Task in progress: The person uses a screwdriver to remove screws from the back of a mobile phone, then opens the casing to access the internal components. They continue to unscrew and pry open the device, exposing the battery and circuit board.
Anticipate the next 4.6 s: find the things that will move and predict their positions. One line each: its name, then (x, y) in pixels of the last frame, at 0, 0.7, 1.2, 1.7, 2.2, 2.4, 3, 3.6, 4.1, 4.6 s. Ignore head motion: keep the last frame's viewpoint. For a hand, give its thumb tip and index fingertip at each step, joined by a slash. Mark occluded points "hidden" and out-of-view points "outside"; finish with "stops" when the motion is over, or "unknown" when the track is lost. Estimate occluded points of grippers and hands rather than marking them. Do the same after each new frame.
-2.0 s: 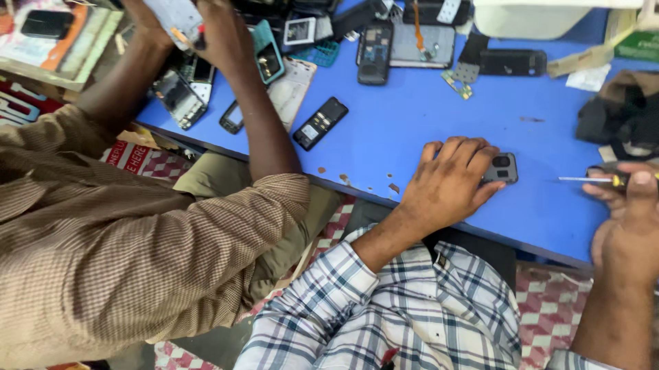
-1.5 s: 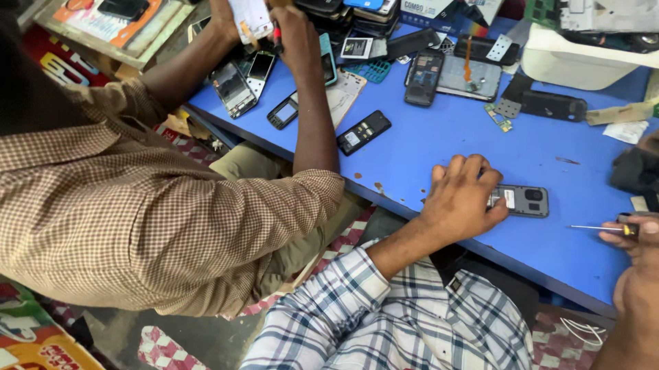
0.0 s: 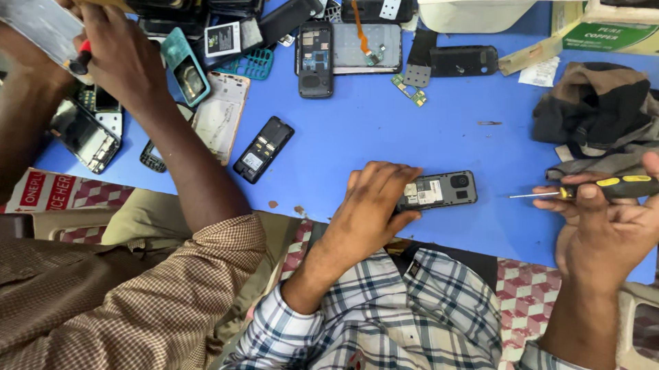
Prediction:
grey keypad phone with exposed white label: (432, 191) (437, 188) (441, 187) (449, 197) (450, 200) (451, 197) (453, 197) (456, 197) (455, 197) (468, 187)
black and yellow screwdriver: (592, 189) (588, 188) (588, 191) (601, 158) (579, 104) (572, 107) (568, 110) (572, 109) (573, 112) (565, 117)
left hand: (418, 221)/(418, 170) (421, 213)/(423, 162) (429, 219)/(427, 165) (438, 223)/(434, 178) (436, 227)/(433, 183) (437, 220)/(433, 179) (438, 214)/(433, 178) (438, 215)/(433, 175) (436, 212)/(432, 173) (447, 200)/(446, 159)
right hand: (589, 185)/(636, 161) (583, 181)/(640, 161) (580, 188)/(643, 167) (582, 155)/outside (555, 102)/(652, 70) (551, 110)/(645, 73) (544, 114)/(630, 78) (547, 116)/(625, 80) (552, 119)/(631, 86) (545, 125)/(625, 91)

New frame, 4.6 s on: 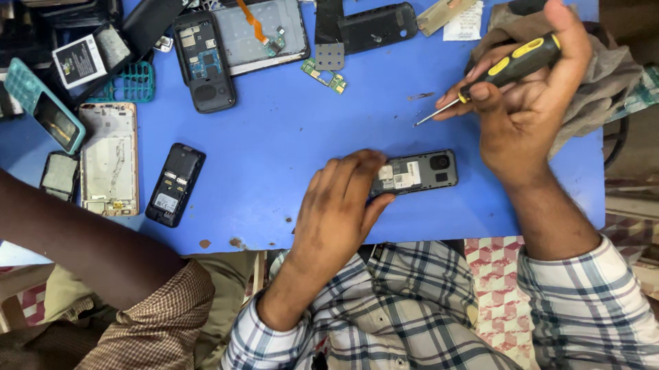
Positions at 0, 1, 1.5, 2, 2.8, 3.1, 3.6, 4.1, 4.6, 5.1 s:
grey keypad phone with exposed white label: (411, 173) (416, 177) (416, 177) (416, 177) (416, 177) (416, 177) (420, 176) (422, 173) (427, 174) (426, 177)
black and yellow screwdriver: (493, 77) (430, 95) (434, 97) (431, 100) (434, 104) (439, 107) (461, 69) (455, 64) stops
left hand: (391, 200)/(378, 158) (371, 172)/(364, 155) (378, 170)/(370, 160) (377, 170)/(369, 163) (379, 167)/(371, 162) (382, 166)/(374, 162) (382, 178)/(385, 165) (400, 189)/(405, 175) (428, 191)/(432, 179) (412, 175)/(407, 167)
right hand: (475, 90)/(550, 35) (417, 110)/(459, 34) (421, 117)/(463, 40) (415, 122)/(455, 42) (413, 136)/(452, 49) (415, 141)/(453, 54) (430, 90)/(491, 27) (426, 78)/(477, 30) (432, 77)/(481, 33) (428, 81)/(477, 37)

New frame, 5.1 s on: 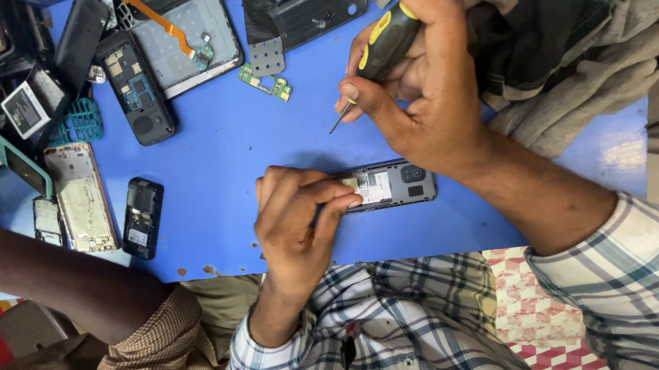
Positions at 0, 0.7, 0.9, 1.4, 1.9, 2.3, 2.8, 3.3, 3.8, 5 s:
black and yellow screwdriver: (378, 58) (382, 54) (378, 55) (365, 59) (366, 52) (369, 54) (363, 59) (364, 62) (366, 62) (347, 81)
left hand: (354, 195)/(344, 189) (334, 171)/(325, 166) (297, 176)/(297, 171) (317, 179)/(311, 178) (329, 185)/(315, 181) (318, 192)/(312, 183) (310, 198)/(299, 185) (316, 200)/(306, 189) (309, 197)/(309, 180) (340, 218)/(312, 189)
right hand: (346, 85)/(394, 17) (355, 77)/(404, 5) (354, 81)/(395, 4) (349, 86)/(381, 9) (344, 79)/(382, 6) (342, 80)/(384, 4) (341, 82)/outside (342, 89)/(377, 2) (342, 87)/outside (325, 104)/(338, 0)

